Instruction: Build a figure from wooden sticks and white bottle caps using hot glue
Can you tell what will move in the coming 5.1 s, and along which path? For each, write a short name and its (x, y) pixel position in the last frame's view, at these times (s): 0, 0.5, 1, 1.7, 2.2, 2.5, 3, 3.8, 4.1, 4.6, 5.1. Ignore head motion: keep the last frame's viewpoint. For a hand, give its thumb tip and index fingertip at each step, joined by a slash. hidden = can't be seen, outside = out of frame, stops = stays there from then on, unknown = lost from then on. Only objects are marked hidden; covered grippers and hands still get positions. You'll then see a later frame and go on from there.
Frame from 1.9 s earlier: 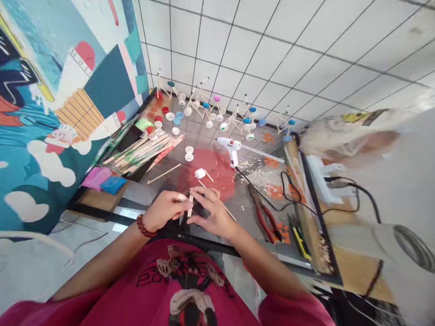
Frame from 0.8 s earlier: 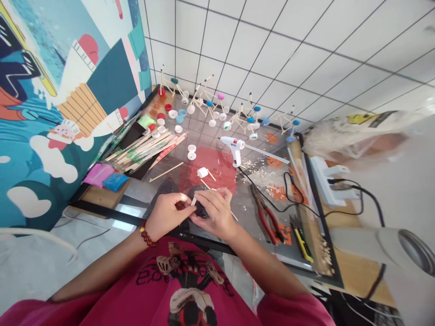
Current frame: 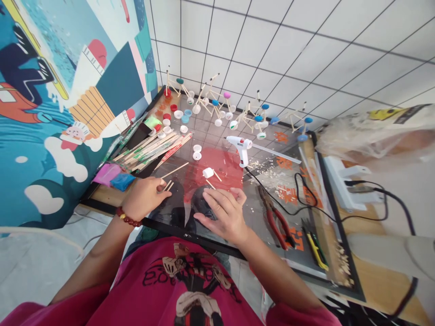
long wooden stick: (175, 170) (175, 167) (168, 157) stops
medium wooden stick: (239, 215) (239, 215) (239, 215) (239, 215) (239, 215) (239, 215) (239, 215) (239, 215) (239, 210) (224, 198) (214, 187)
left hand: (168, 191)/(165, 189) (162, 175)/(159, 179) (158, 166)/(157, 166) (163, 197)/(174, 180) (164, 199)/(173, 182) (164, 199)/(173, 183) (163, 189)/(167, 172) (200, 183)/(195, 183) (164, 148)/(160, 140) (217, 193)/(217, 194) (211, 182)/(207, 185)
right hand: (198, 214)/(200, 195) (210, 202)/(210, 191) (234, 190)/(239, 180) (229, 191)/(225, 184) (222, 193)/(221, 189) (220, 194)/(219, 189) (238, 185)/(238, 181) (240, 182)/(238, 181) (237, 213)/(242, 213) (217, 200)/(217, 202) (212, 196)/(212, 200)

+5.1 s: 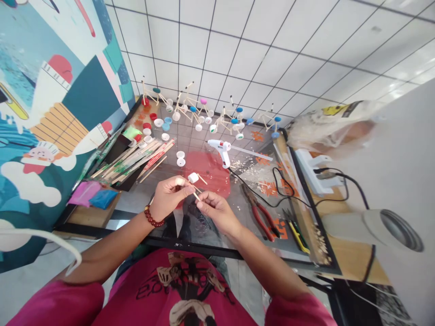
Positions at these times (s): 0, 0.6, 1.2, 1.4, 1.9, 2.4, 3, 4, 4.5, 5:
medium wooden stick: (196, 194) (189, 241) (167, 287) (175, 290) (169, 295) (202, 199) (193, 224) stops
left hand: (195, 188)/(192, 192) (205, 195)/(217, 206) (222, 228)/(221, 232) (231, 232)/(235, 234) (230, 231)/(224, 229) (172, 165)/(170, 166) (190, 198)/(187, 203) (203, 180)/(201, 175) (200, 181)/(197, 171) (202, 185)/(201, 177)
right hand: (198, 202)/(199, 205) (199, 243)/(195, 248) (190, 298)/(186, 277) (197, 300)/(194, 277) (180, 277)/(185, 264) (207, 203)/(209, 207) (209, 188)/(208, 186) (207, 179)/(205, 181) (213, 177)/(209, 170) (210, 177)/(208, 178)

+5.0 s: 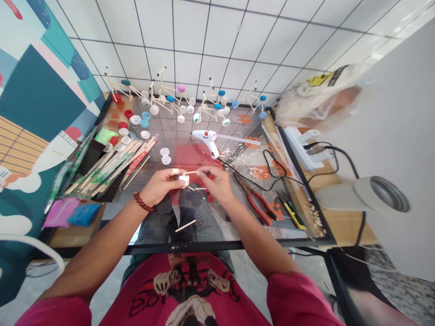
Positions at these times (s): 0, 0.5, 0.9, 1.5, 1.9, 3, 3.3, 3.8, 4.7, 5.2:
white bottle cap assembly: (184, 180) (183, 180) (183, 179) (183, 179) (183, 178) (186, 180) (187, 180) (174, 171) (178, 178) (180, 179)
short wooden stick: (192, 172) (192, 171) (191, 172) (191, 172) (192, 172) (195, 173) (196, 172) (183, 168) (185, 169) (188, 174)
left hand: (189, 184)/(188, 175) (188, 182)/(188, 173) (188, 181)/(186, 172) (187, 181)/(186, 172) (187, 182)/(187, 172) (191, 185)/(190, 175) (190, 183)/(188, 174) (179, 173)/(176, 164) (178, 182)/(181, 166) (177, 181)/(182, 174)
right hand: (198, 173)/(196, 173) (200, 173)/(197, 165) (199, 173)/(197, 175) (197, 175)/(196, 175) (196, 177)/(197, 171) (199, 175)/(198, 174) (201, 174)/(200, 172) (197, 178)/(193, 171) (198, 181)/(189, 164) (194, 179)/(191, 177)

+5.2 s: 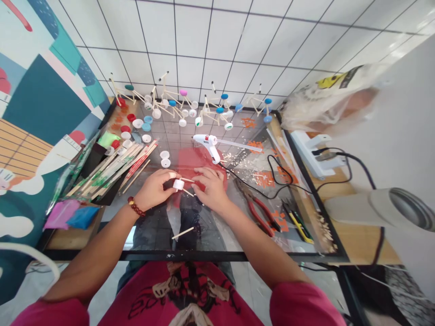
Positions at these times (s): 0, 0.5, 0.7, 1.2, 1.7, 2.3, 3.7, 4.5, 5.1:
white bottle cap assembly: (179, 184) (180, 187) (180, 188) (182, 184) (182, 185) (179, 183) (187, 185) (188, 188) (186, 183)
left hand: (176, 186)/(181, 179) (179, 188)/(185, 179) (180, 189)/(186, 180) (177, 189)/(184, 170) (188, 191)/(189, 181) (180, 182)/(185, 173) (193, 194)/(189, 180) (189, 188)/(191, 183) (193, 193)/(188, 178)

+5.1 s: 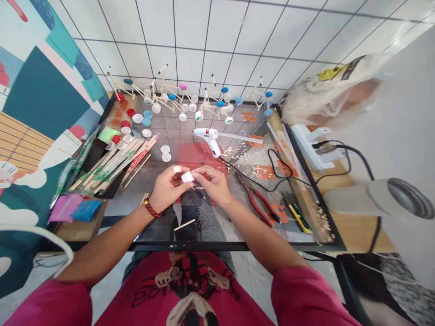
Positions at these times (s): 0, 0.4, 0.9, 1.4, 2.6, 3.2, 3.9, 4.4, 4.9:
white bottle cap assembly: (188, 177) (189, 180) (181, 182) (171, 168) (171, 178) (173, 174) (172, 173) (174, 175) (174, 172)
white hot glue gun: (209, 137) (209, 137) (209, 137) (209, 137) (208, 134) (203, 162) stops
left hand: (194, 186)/(189, 172) (192, 181)/(193, 175) (186, 173)/(191, 181) (176, 172)/(173, 163) (172, 186)/(177, 174) (177, 180)/(177, 170) (174, 178)/(175, 167) (178, 180)/(176, 172) (176, 175)/(174, 173)
right hand: (193, 174)/(192, 176) (194, 177)/(194, 180) (195, 182)/(191, 183) (199, 179)/(198, 179) (208, 146)/(209, 143) (208, 171)/(206, 164) stops

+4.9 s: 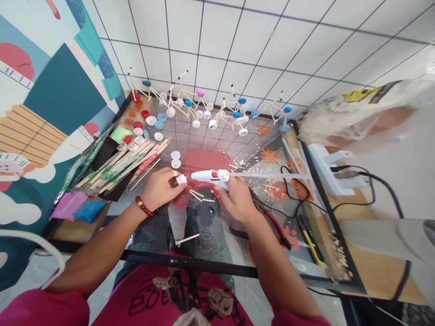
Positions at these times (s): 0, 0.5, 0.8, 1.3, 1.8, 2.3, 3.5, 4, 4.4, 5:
short wooden stick: (209, 200) (209, 200) (209, 200) (209, 200) (209, 200) (209, 200) (209, 200) (208, 186) (200, 179) (196, 177)
white hot glue gun: (213, 177) (213, 177) (214, 176) (213, 176) (214, 175) (220, 170) (227, 160) stops
right hand: (217, 186)/(215, 178) (217, 185)/(215, 177) (218, 185)/(217, 178) (218, 185)/(217, 178) (218, 184)/(218, 179) (221, 180)/(221, 172) (216, 194)/(212, 196) (212, 189)/(208, 189) (205, 183)/(202, 176) (201, 182)/(198, 181)

